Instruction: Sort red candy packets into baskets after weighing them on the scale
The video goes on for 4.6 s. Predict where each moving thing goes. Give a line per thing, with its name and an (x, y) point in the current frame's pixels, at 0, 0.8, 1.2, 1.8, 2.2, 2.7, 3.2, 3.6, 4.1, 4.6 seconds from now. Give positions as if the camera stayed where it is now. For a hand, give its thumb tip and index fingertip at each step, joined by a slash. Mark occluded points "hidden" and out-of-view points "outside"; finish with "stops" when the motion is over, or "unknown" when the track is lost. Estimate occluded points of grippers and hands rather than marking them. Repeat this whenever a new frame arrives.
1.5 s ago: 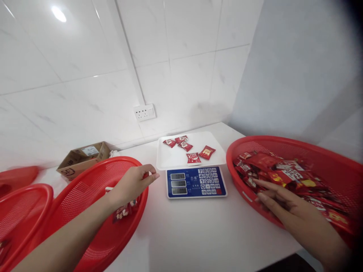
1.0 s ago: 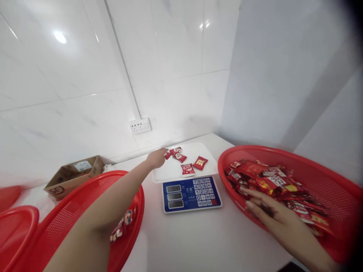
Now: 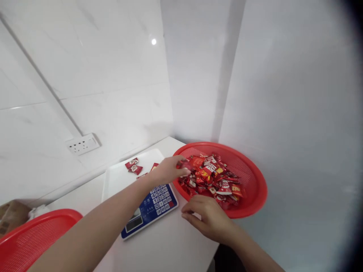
red candy packet with black lettering: hidden hidden hidden hidden hidden (203, 177) (207, 179) (205, 181) (200, 186) (124, 177)
left hand: (190, 171)/(189, 163) (203, 195)/(202, 189) (200, 181)/(201, 173) (205, 178)/(203, 176) (207, 172)/(206, 184) (197, 167)/(198, 177) (209, 183)/(207, 184) (203, 185)/(202, 186) (199, 190)/(196, 195) (126, 174)/(124, 176)
right hand: (185, 214)/(182, 216) (187, 210)/(182, 211) (188, 207)/(182, 206) (200, 183)/(201, 170) (199, 184)/(202, 179) (208, 175)/(211, 179) (210, 173)/(212, 177) (209, 177)/(212, 185) (202, 181)/(202, 187) (198, 185)/(197, 182)

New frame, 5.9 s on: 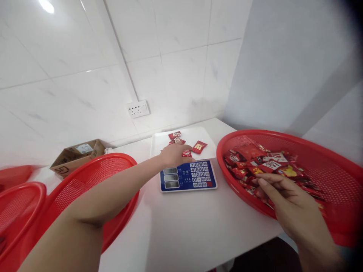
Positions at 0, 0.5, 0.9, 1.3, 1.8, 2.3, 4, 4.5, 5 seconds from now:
red and white candy packet: (175, 135) (175, 135) (175, 135) (174, 134) (174, 134) (185, 137) (185, 137) (185, 137) (188, 138)
small orange-red candy packet: hidden hidden hidden hidden hidden hidden (273, 190) (271, 190) (291, 190)
left hand: (196, 160)/(193, 150) (184, 144)/(184, 142) (171, 138)/(177, 136) (171, 134)/(170, 133) (170, 134)/(169, 132) (182, 138)/(183, 136) unknown
right hand: (258, 179)/(257, 177) (258, 180)/(256, 178) (258, 182)/(256, 179) (257, 180)/(255, 178) (256, 182)/(254, 179) (256, 181)/(253, 177) (267, 192)/(261, 185) (264, 190)/(260, 183) unknown

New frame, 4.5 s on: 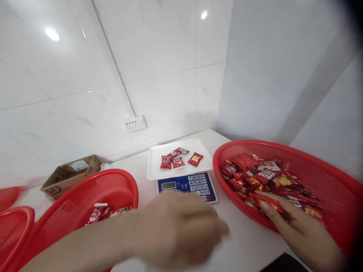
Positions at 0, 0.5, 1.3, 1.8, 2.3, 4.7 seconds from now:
red and white candy packet: (183, 150) (185, 151) (243, 171) hidden hidden hidden
small orange-red candy packet: (267, 202) (288, 201) (330, 201) outside outside hidden
left hand: (211, 242)/(229, 239) (188, 154)/(186, 149) (247, 166)/(252, 167) (243, 209)/(256, 190) (246, 202)/(260, 194) (225, 177)/(237, 178)

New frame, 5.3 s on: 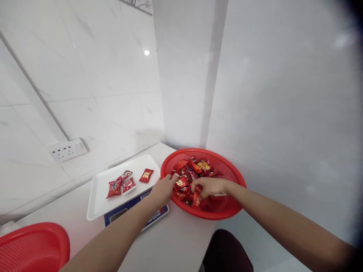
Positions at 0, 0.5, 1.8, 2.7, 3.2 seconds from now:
small orange-red candy packet: (197, 196) (193, 171) (184, 178) (128, 178) (128, 178)
left hand: (170, 185)/(179, 180) (172, 183)/(179, 179) (180, 174)/(184, 176) (123, 162)/(126, 162) (171, 191)/(163, 154)
right hand: (204, 203)/(195, 196) (193, 173)/(192, 167) (188, 172)/(189, 171) (183, 196)/(182, 192) (163, 202)/(163, 176)

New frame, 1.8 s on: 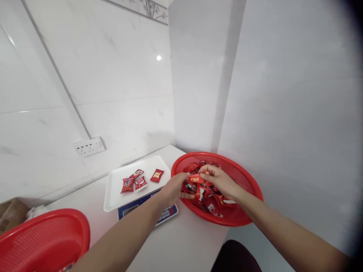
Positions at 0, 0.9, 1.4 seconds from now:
small orange-red candy packet: (196, 179) (143, 175) (143, 175)
left hand: (192, 175)/(195, 178) (139, 160)/(141, 160) (185, 189)/(177, 154)
right hand: (200, 174)/(201, 174) (194, 197)/(193, 194) (175, 200)/(175, 175)

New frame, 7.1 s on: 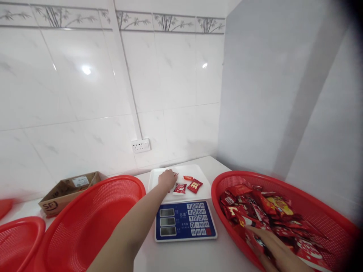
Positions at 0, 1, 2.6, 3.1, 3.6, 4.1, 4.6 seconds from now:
dark red candy packet with white label: (175, 175) (110, 251) stops
red candy packet with yellow label: (195, 186) (196, 184) (131, 233) (131, 233) (131, 233) (131, 233) hidden
red candy packet with black lettering: (157, 193) (106, 215) stops
dark red candy packet with black and white print: hidden (254, 239) (254, 239) (257, 239) (255, 231) (191, 228) (182, 225)
red plastic basket: (94, 227) (94, 227) (94, 227) (94, 227) (76, 250) (79, 236) (79, 236)
left hand: (177, 174)/(172, 173) (201, 188)/(192, 174) (146, 201)/(148, 189) (149, 206)/(148, 206) outside/(133, 271) (196, 230)/(193, 218) (174, 218)/(179, 217)

